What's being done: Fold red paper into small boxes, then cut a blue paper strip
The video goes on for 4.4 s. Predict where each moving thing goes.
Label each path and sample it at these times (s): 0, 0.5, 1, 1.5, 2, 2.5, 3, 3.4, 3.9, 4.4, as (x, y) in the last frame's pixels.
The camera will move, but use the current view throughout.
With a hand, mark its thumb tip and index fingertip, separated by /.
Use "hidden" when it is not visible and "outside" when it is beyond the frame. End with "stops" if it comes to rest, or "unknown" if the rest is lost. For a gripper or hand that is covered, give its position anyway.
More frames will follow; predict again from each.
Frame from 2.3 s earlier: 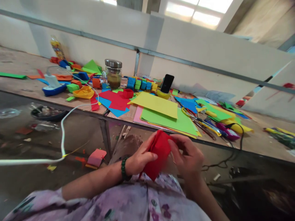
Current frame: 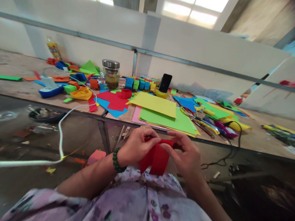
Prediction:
folded red paper: (156, 157) (156, 159) (156, 157) (157, 158) (165, 154) (163, 155) (161, 158) (161, 163) (161, 162) (160, 146)
left hand: (160, 139)/(159, 144) (159, 139)/(155, 145) (154, 135)/(151, 141) (159, 136)/(156, 140) (157, 135)/(163, 134) (161, 137)/(160, 141) (158, 136)/(157, 140) (160, 137)/(156, 140) (164, 145)/(160, 139) (162, 158)/(159, 127)
right hand: (163, 143)/(166, 136) (166, 140)/(168, 148) (162, 141)/(162, 145) (159, 141)/(157, 140) (162, 139)/(161, 142) (162, 144)/(162, 140) (167, 141)/(169, 140) (166, 140)/(170, 138) (166, 142)/(166, 142) (164, 145)/(171, 143)

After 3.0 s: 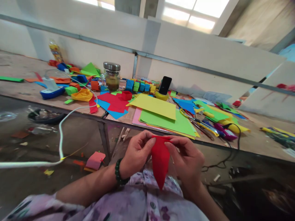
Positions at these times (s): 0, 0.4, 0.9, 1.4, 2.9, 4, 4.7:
folded red paper: (160, 160) (161, 165) (161, 164) (159, 148) (159, 111) (164, 119) (165, 120)
left hand: (158, 138)/(157, 142) (160, 139)/(156, 142) (163, 147)/(160, 141) (162, 159)/(159, 129) (155, 114)/(153, 113) (165, 118)/(164, 121) (167, 116)/(168, 122)
right hand: (167, 143)/(168, 142) (166, 142)/(170, 140) (166, 144)/(166, 144) (163, 147)/(170, 144) (171, 106)/(173, 106) (173, 118)/(167, 109) (169, 110)/(169, 113)

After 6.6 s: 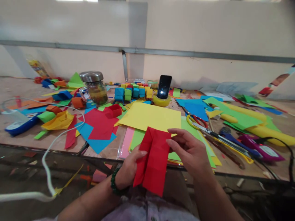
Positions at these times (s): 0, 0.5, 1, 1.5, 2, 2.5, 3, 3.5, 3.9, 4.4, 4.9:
folded red paper: (153, 160) (157, 160) (156, 158) (155, 156) (152, 143) (153, 125) (153, 126) (153, 126) (153, 125) stops
left hand: (147, 150)/(156, 145) (158, 155)/(162, 153) (161, 162)/(163, 157) (159, 159)/(161, 157) (154, 143)/(159, 134) (160, 166)/(165, 135) (151, 174)/(160, 140) (151, 174)/(158, 146) (153, 173)/(154, 148) (151, 173)/(155, 148) (151, 174)/(158, 146)
right hand: (168, 140)/(167, 132) (163, 142)/(166, 130) (161, 141)/(166, 129) (159, 140)/(165, 129) (159, 131)/(161, 122) (158, 121)/(161, 116) (159, 121)/(162, 116) (161, 122)/(166, 115) (159, 135)/(164, 130) (167, 127)/(169, 122) (163, 126)/(166, 126)

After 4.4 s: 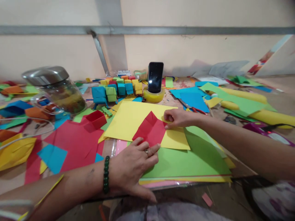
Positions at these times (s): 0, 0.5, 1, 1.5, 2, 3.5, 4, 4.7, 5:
folded red paper: (150, 131) (149, 131) (149, 135) (151, 134) (157, 120) (155, 147) (160, 150) (160, 161) (159, 126)
left hand: (158, 208)/(155, 161) (157, 207)/(159, 159) outside/(155, 164) (151, 181)/(152, 167) (146, 119)/(139, 110) (164, 143)/(165, 139) (159, 140)/(159, 140) (158, 144)/(155, 143) (164, 142)/(160, 144)
right hand: (165, 128)/(167, 122) (162, 131)/(164, 129) (157, 144)/(164, 137) (158, 129)/(160, 119) (171, 118)/(164, 112) (159, 130)/(162, 135) (166, 138)/(165, 139) (167, 143)/(167, 147) (177, 103)/(179, 107)

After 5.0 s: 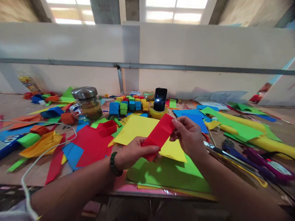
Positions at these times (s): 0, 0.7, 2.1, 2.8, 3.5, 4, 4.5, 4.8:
folded red paper: (159, 136) (145, 123) (155, 170) (156, 149) (159, 148) stops
left hand: (161, 148)/(159, 152) (136, 119)/(136, 122) (150, 139)/(141, 151) (147, 131)/(146, 138) (149, 144)/(151, 143) stops
right hand: (172, 120)/(175, 124) (156, 135)/(160, 134) (153, 138)/(158, 147) (150, 138)/(151, 130) (152, 141)/(150, 136) (157, 142)/(153, 143) (177, 150)/(169, 153) (179, 142)/(171, 147)

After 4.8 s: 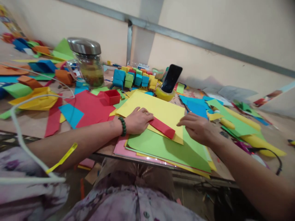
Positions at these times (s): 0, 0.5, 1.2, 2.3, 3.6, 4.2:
folded red paper: (161, 127) (161, 127) (160, 127) (158, 122) (159, 124) (160, 125)
left hand: (151, 122)/(153, 122) (150, 123)/(153, 121) (150, 125)/(153, 121) (148, 119)/(150, 102) (145, 136)/(140, 136) (155, 139)/(158, 124)
right hand: (183, 125)/(174, 128) (177, 132)/(168, 131) (163, 123)/(156, 123) (165, 121)/(167, 108) (179, 132)/(176, 131) (169, 126)/(164, 124)

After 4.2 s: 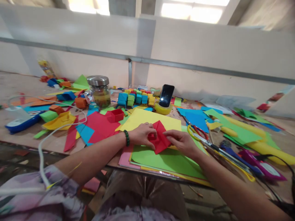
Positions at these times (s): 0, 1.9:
left hand: (156, 150)/(158, 136) (154, 140)/(157, 135)
right hand: (167, 137)/(162, 135) (160, 143)/(159, 140)

